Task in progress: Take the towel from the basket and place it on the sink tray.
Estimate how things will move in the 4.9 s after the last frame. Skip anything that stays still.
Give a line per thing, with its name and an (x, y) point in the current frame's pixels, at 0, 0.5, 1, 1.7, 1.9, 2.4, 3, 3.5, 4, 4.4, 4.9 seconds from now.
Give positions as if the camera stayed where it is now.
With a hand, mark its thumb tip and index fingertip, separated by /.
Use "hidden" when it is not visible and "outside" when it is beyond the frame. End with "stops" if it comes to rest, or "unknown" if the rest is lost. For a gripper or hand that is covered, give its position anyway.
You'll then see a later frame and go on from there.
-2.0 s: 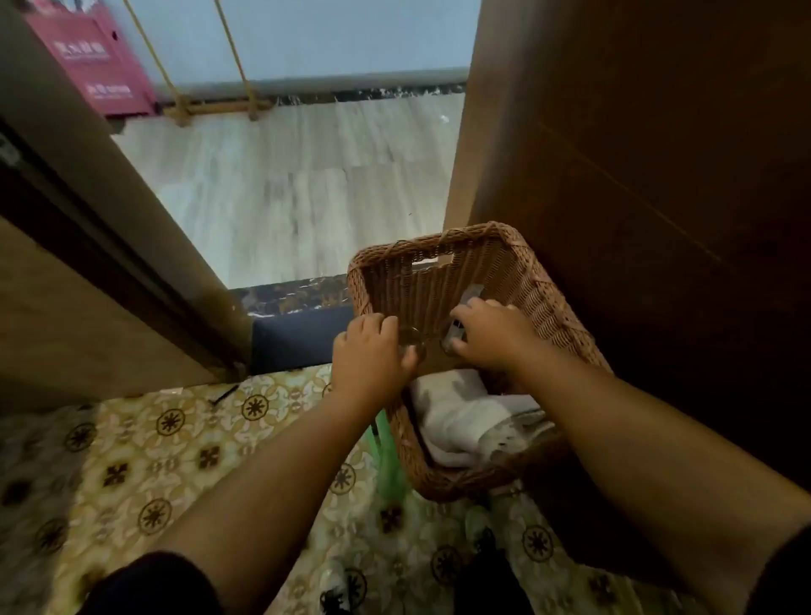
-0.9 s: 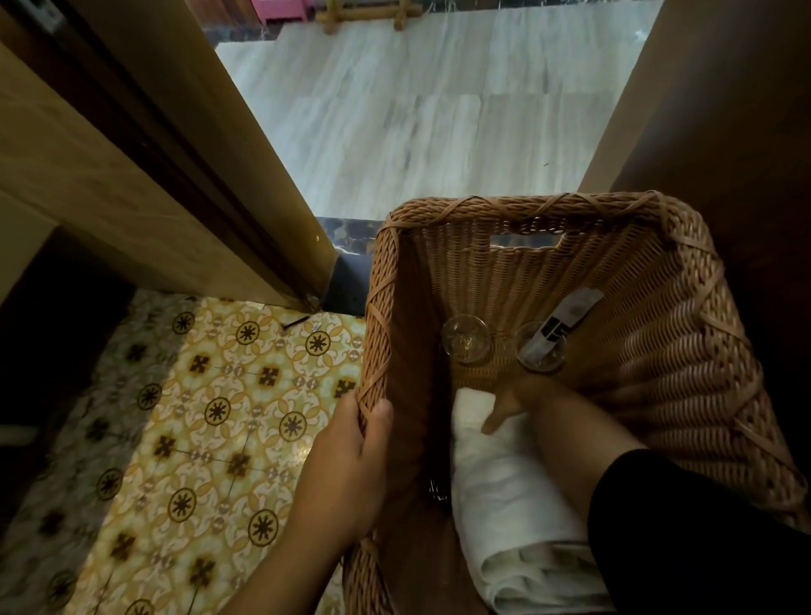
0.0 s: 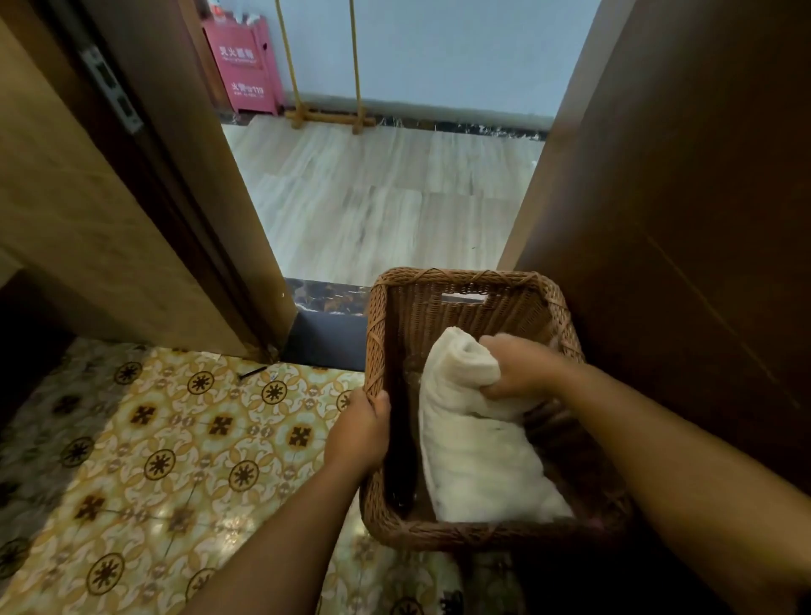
white folded towel: (479, 437) (511, 397) hidden outside outside outside outside outside outside outside outside
left hand: (381, 389)/(372, 401) (385, 387)/(372, 395) (189, 406)/(248, 425) outside outside outside outside outside outside outside outside
right hand: (478, 392)/(479, 367) (575, 404)/(578, 358) unknown

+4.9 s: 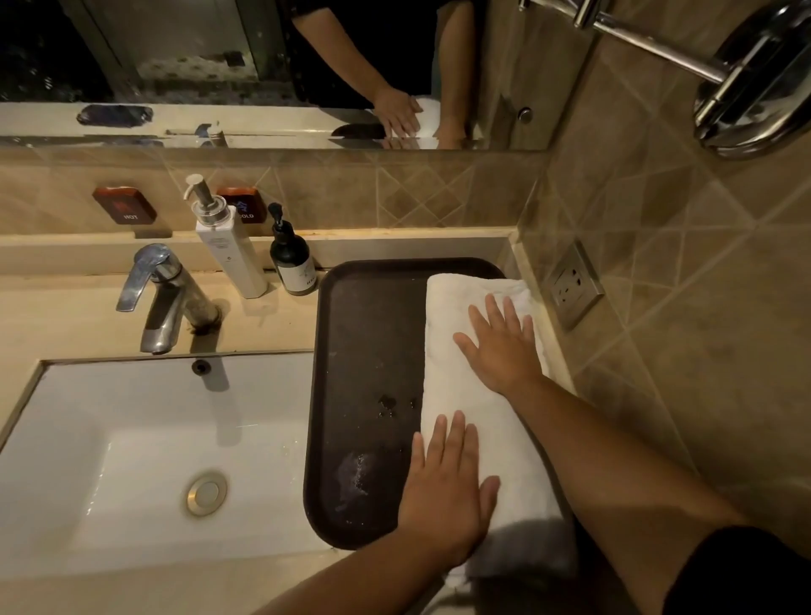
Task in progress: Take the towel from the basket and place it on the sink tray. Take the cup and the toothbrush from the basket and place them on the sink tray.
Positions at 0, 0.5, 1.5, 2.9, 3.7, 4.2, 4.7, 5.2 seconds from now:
left hand: (497, 473)/(473, 420) (426, 420)/(415, 421) outside unknown
right hand: (457, 335)/(474, 304) (450, 332)/(467, 322) outside unknown

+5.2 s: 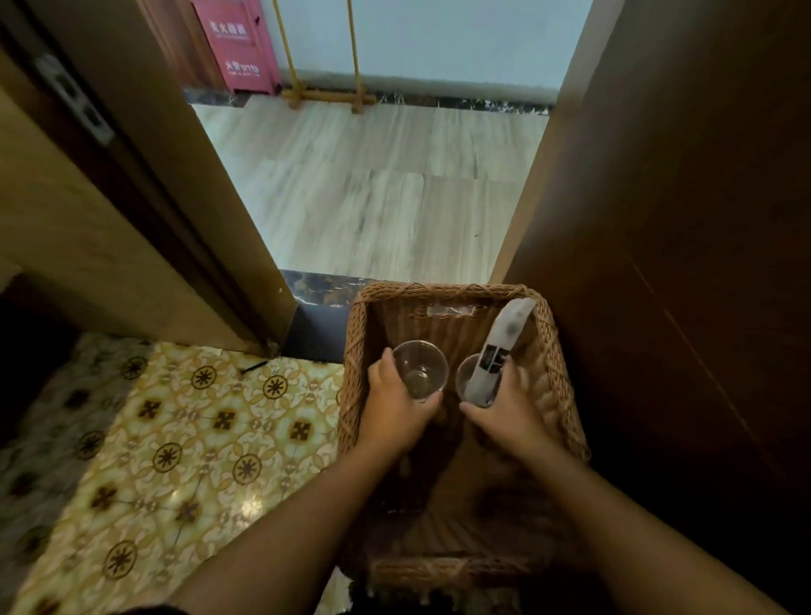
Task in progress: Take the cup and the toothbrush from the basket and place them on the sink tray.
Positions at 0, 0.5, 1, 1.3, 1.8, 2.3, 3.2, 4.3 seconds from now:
clear plastic cup: (418, 369) (99, 424) outside outside outside outside outside outside
clear plastic cup: (476, 380) (214, 378) outside outside outside outside outside outside
toothbrush in white wrapper: (495, 355) (215, 328) outside outside outside outside outside outside
left hand: (441, 390)/(385, 342) (123, 450)/(44, 397) outside outside outside outside outside outside
right hand: (457, 403)/(501, 351) (191, 431)/(214, 342) outside outside outside outside outside outside

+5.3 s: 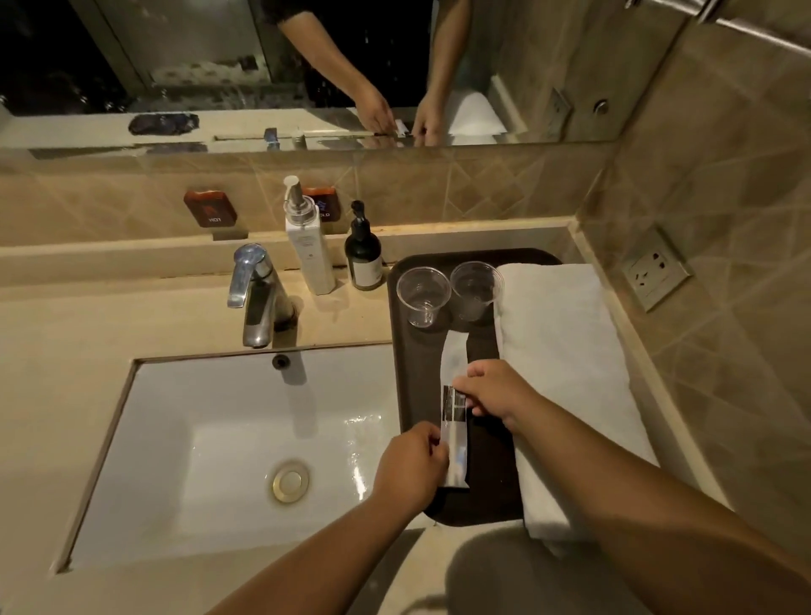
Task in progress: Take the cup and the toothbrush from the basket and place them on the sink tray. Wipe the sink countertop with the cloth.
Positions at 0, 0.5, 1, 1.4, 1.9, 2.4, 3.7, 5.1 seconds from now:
left hand: (442, 438)/(444, 441) (452, 449)/(446, 431) (444, 472)/(440, 448) (403, 420)/(396, 404) (242, 509)/(220, 454) outside outside outside
right hand: (457, 381)/(466, 389) (444, 386)/(456, 367) (444, 382)/(462, 371) (433, 388)/(445, 367) (286, 491)/(298, 426) (1, 569)/(7, 492) outside outside

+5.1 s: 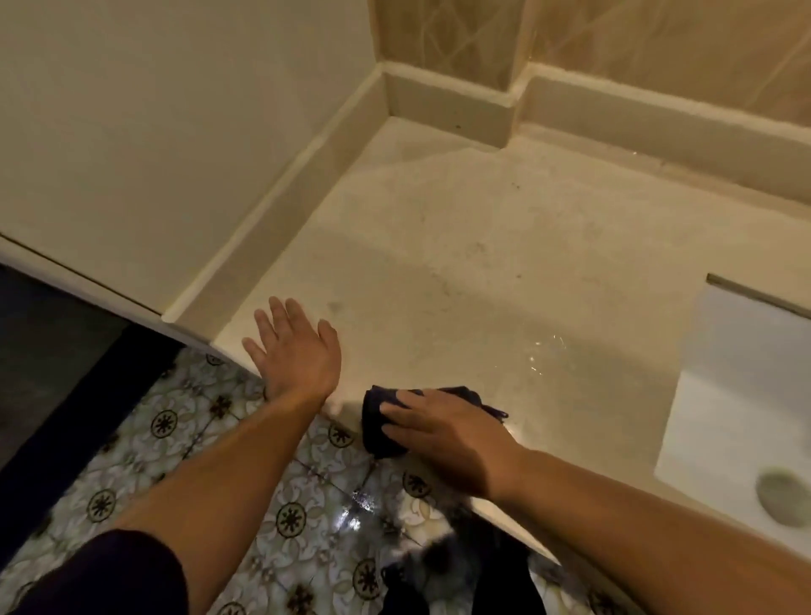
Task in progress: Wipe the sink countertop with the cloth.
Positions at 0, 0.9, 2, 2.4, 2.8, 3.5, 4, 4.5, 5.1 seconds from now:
dark navy cloth: (418, 413) (656, 208) (440, 432) (446, 482) (663, 234) (564, 264) (473, 465) (543, 436) (640, 228)
right hand: (419, 438)/(386, 422) (680, 183)/(658, 159) (441, 465)/(410, 436) (460, 479)/(442, 449) (706, 214)/(687, 187) (596, 286)/(584, 260) (490, 535)/(455, 487) (584, 452)/(560, 421) (662, 245)/(655, 223)

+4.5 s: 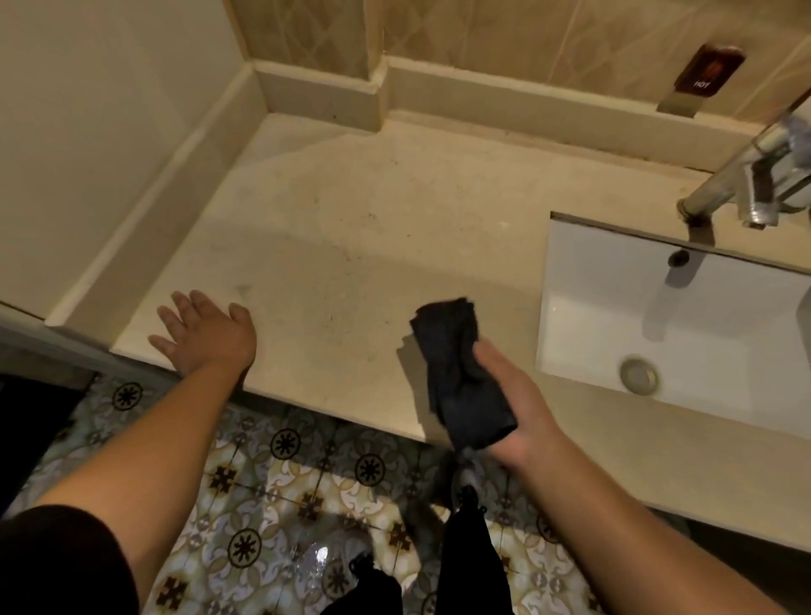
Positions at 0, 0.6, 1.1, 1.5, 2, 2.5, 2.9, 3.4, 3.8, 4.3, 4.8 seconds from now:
dark navy cloth: (459, 374) (509, 182) (478, 319) (434, 433) (454, 355) (467, 153) (431, 284) (390, 422) (434, 421) (446, 366) (443, 309)
left hand: (231, 310)/(189, 297) (234, 303)/(184, 301) (236, 305)/(187, 300) (237, 305)/(190, 298) (270, 309)/(227, 298) (344, 320)/(308, 306) (343, 324)/(306, 303) (322, 318)/(303, 294) (369, 332)/(368, 291) (393, 335)/(397, 328) (390, 320)/(397, 318)
right hand: (468, 347)/(449, 331) (517, 197)/(509, 180) (486, 351)/(469, 324) (458, 484)/(422, 435) (462, 325)/(442, 313) (468, 166)/(466, 162) (434, 314)/(416, 293) (410, 443)/(384, 415) (411, 391)/(386, 383) (486, 368)/(477, 360) (485, 339)/(479, 327)

